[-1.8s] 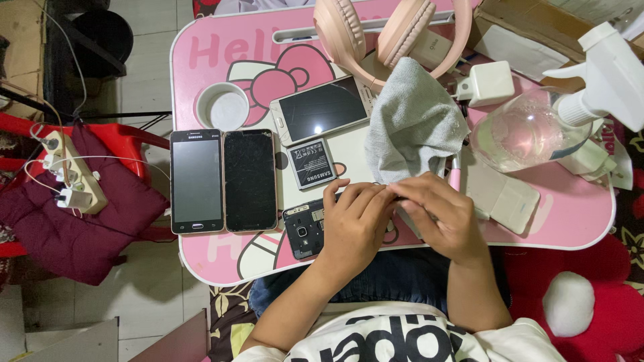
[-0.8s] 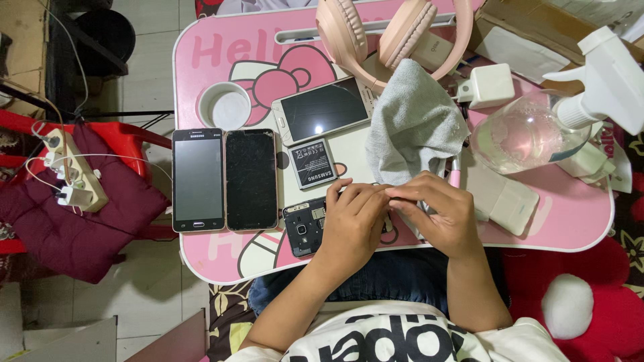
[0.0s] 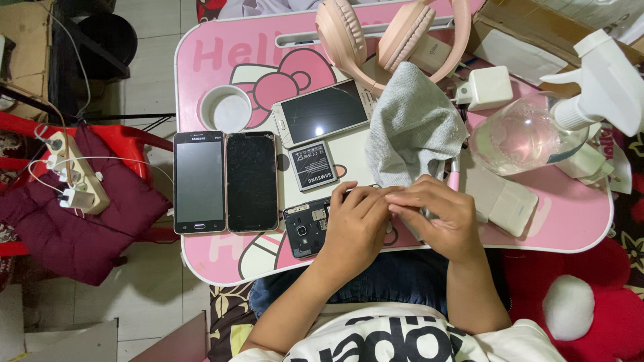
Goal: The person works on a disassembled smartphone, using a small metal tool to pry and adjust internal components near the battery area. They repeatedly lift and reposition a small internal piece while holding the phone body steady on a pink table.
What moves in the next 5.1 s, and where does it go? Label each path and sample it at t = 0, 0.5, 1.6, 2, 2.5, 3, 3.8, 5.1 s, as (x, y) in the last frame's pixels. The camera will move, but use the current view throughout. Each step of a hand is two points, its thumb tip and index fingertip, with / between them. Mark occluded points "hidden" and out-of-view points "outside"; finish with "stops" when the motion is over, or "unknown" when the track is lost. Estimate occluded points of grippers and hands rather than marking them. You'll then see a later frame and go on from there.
small metal screwdriver: (395, 199) (398, 200) (411, 211) (410, 211) (411, 215) (399, 217) (394, 208) (398, 210)
left hand: (386, 216)/(392, 201) (389, 210)/(391, 198) (391, 240)/(365, 185) (391, 239)/(365, 185) (391, 238)/(364, 185) (392, 229)/(387, 213) (387, 221)/(385, 202) (387, 220)/(390, 206)
right hand: (391, 207)/(393, 193) (384, 205)/(398, 195) (404, 208)/(414, 202) (398, 211)/(410, 204) (395, 215)/(405, 208) (377, 222)/(398, 215) (378, 214)/(393, 205) (387, 217)/(395, 203)

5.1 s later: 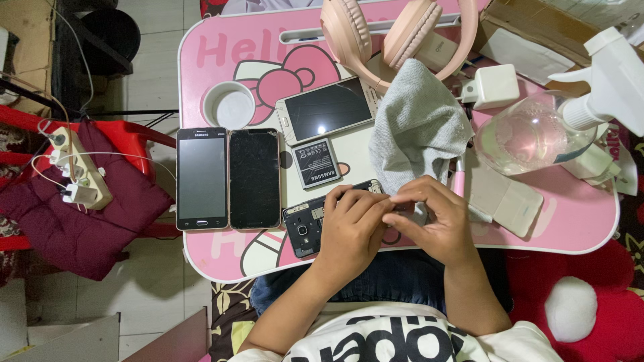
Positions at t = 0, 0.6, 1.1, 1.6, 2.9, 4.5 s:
small metal screwdriver: (399, 208) (398, 210) (396, 207) (398, 202) (401, 190) (402, 186)
left hand: (388, 219)/(391, 204) (388, 218)/(387, 205) (389, 219)/(389, 202) (384, 212)/(390, 199) (363, 252)/(338, 192) (365, 252)/(339, 191)
right hand: (388, 215)/(396, 202) (388, 217)/(399, 207) (392, 211)/(398, 199) (399, 210)/(399, 188) (403, 186)/(411, 182) (403, 181)/(412, 178)

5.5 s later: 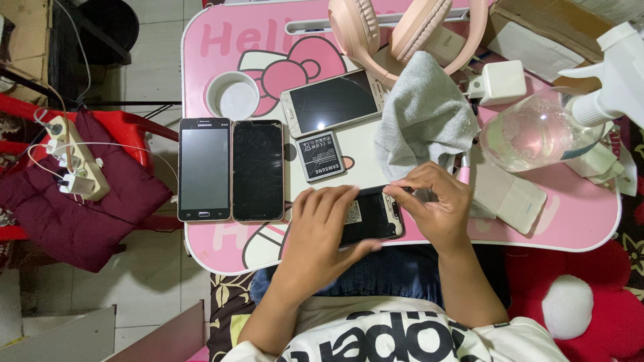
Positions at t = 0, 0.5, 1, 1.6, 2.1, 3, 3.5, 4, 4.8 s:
left hand: (377, 243)/(355, 187) (385, 201)/(391, 186) (389, 198)/(392, 181) (382, 198)/(392, 181) (387, 196)/(389, 184) (390, 197)/(394, 187) (391, 200)/(394, 182) (387, 200)/(392, 185) (386, 197)/(392, 184)

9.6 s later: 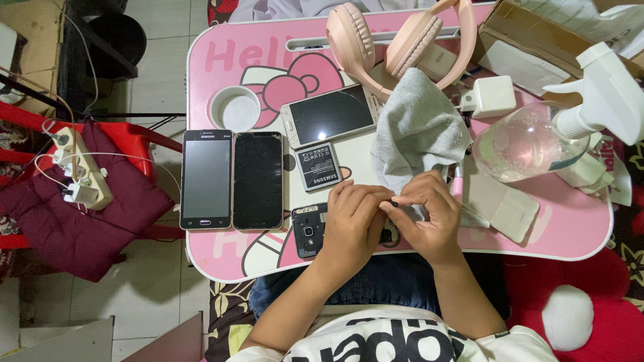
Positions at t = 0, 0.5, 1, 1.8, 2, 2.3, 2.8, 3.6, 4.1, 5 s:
small metal screwdriver: (395, 203) (396, 201) (393, 201) (393, 201) (397, 201) (393, 201) (397, 199) (397, 197) (353, 204) (345, 204)
left hand: (383, 208)/(388, 195) (386, 210)/(387, 193) (383, 208)/(389, 191) (386, 212)/(388, 193) (385, 209)/(391, 195) (381, 208)/(388, 191) (384, 208)/(390, 195) (365, 256)/(336, 193) (350, 258)/(320, 198) (353, 256)/(326, 198)
right hand: (383, 203)/(398, 198) (383, 202)/(398, 198) (385, 202)/(393, 196) (384, 202)/(397, 198) (382, 203)/(401, 198) (385, 202)/(392, 193) (387, 203)/(399, 194) (391, 199)/(395, 190) (366, 205)/(361, 196) (340, 210)/(347, 200)

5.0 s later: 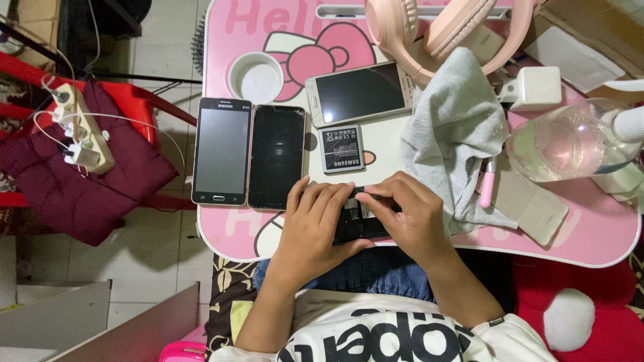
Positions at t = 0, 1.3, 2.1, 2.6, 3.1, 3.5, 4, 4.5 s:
small metal screwdriver: (367, 192) (360, 193) (369, 190) (374, 188) (378, 187) (367, 191) (365, 190) (379, 182)
left hand: (369, 246)/(349, 184) (371, 230)/(349, 183) (359, 202)/(364, 188) (375, 226)/(354, 179) (374, 245)/(350, 181) stops
right hand: (361, 197)/(369, 188) (361, 200)/(353, 173) (363, 204)/(361, 189) (384, 188)/(389, 179) (387, 182)/(393, 175) (373, 193)/(382, 186) (372, 193)/(380, 186) (388, 176)/(389, 172)

